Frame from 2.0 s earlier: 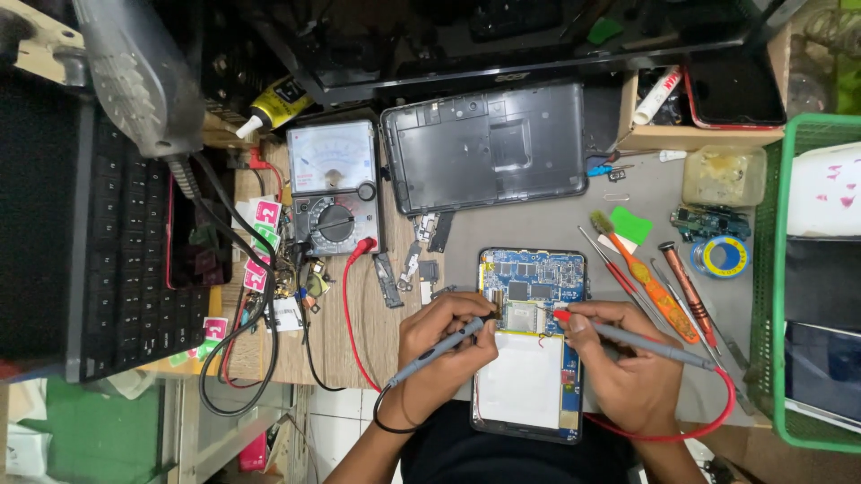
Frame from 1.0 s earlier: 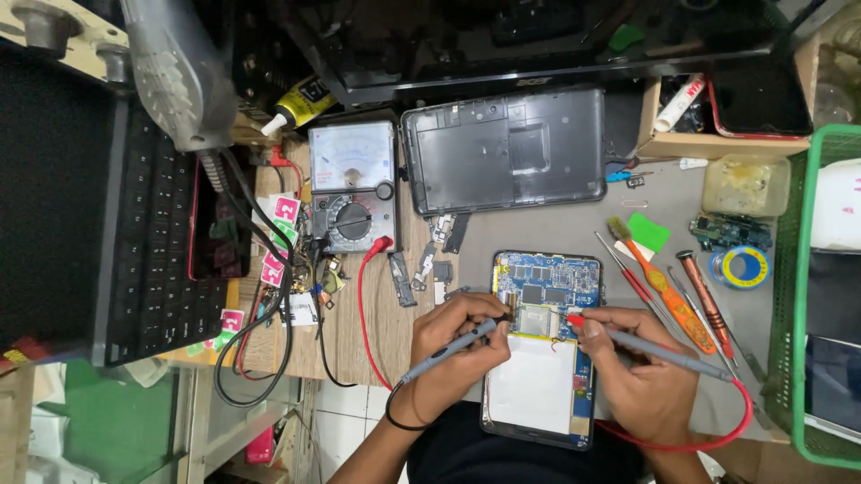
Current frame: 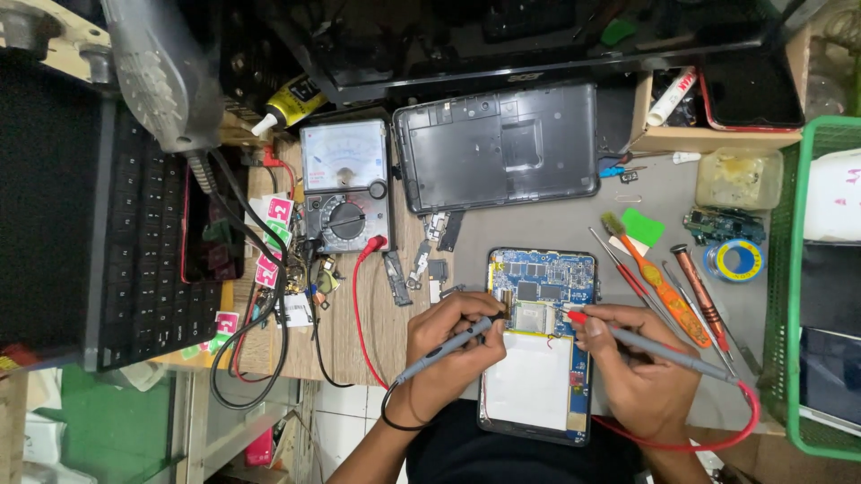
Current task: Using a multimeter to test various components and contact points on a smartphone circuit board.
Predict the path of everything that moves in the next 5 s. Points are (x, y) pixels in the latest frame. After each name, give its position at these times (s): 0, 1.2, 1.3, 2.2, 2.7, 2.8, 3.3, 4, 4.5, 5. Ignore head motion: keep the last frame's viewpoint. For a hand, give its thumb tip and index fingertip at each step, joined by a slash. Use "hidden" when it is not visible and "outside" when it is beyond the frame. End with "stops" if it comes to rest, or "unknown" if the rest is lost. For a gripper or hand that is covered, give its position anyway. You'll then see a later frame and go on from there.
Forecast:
grey multimeter probe with black lead: (448, 347) (445, 349) (446, 349) (450, 349) (451, 356) (454, 358) (454, 364) (449, 379) (448, 375) (452, 360)
grey multimeter probe with red tip and lead: (654, 347) (647, 347) (648, 347) (665, 342) (684, 361) (685, 365) (680, 360) (693, 359) (680, 357) (670, 358)
left hand: (499, 326)/(496, 314) (497, 326)/(494, 313) (497, 327)/(494, 314) (502, 333)/(500, 326) (506, 347)/(502, 344) (508, 351)/(504, 346) (503, 356)/(510, 344) (486, 374)/(506, 360) (502, 359)/(503, 352) (512, 344)/(511, 335)
right hand: (587, 322)/(590, 311) (584, 322)/(584, 313) (583, 322)/(582, 313) (611, 317)/(603, 305) (634, 326)/(621, 307) (634, 327)/(622, 310) (618, 326)/(610, 300) (629, 324)/(616, 304) (632, 324)/(622, 298) (635, 316)/(622, 300)

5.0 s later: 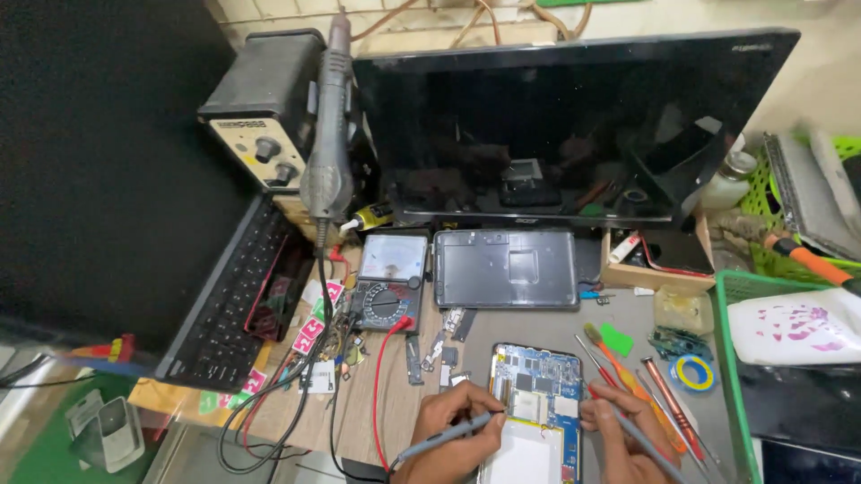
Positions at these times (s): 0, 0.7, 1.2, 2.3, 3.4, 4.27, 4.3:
grey multimeter probe with black lead: (448, 434) (453, 414) (459, 420) stops
grey multimeter probe with red tip and lead: (638, 436) (643, 422) (625, 421) stops
left hand: (502, 420)/(501, 411) (499, 389)/(499, 379) (502, 396)/(501, 384) stops
right hand: (604, 394)/(594, 386) (596, 394)/(586, 394) (572, 395)/(566, 389) stops

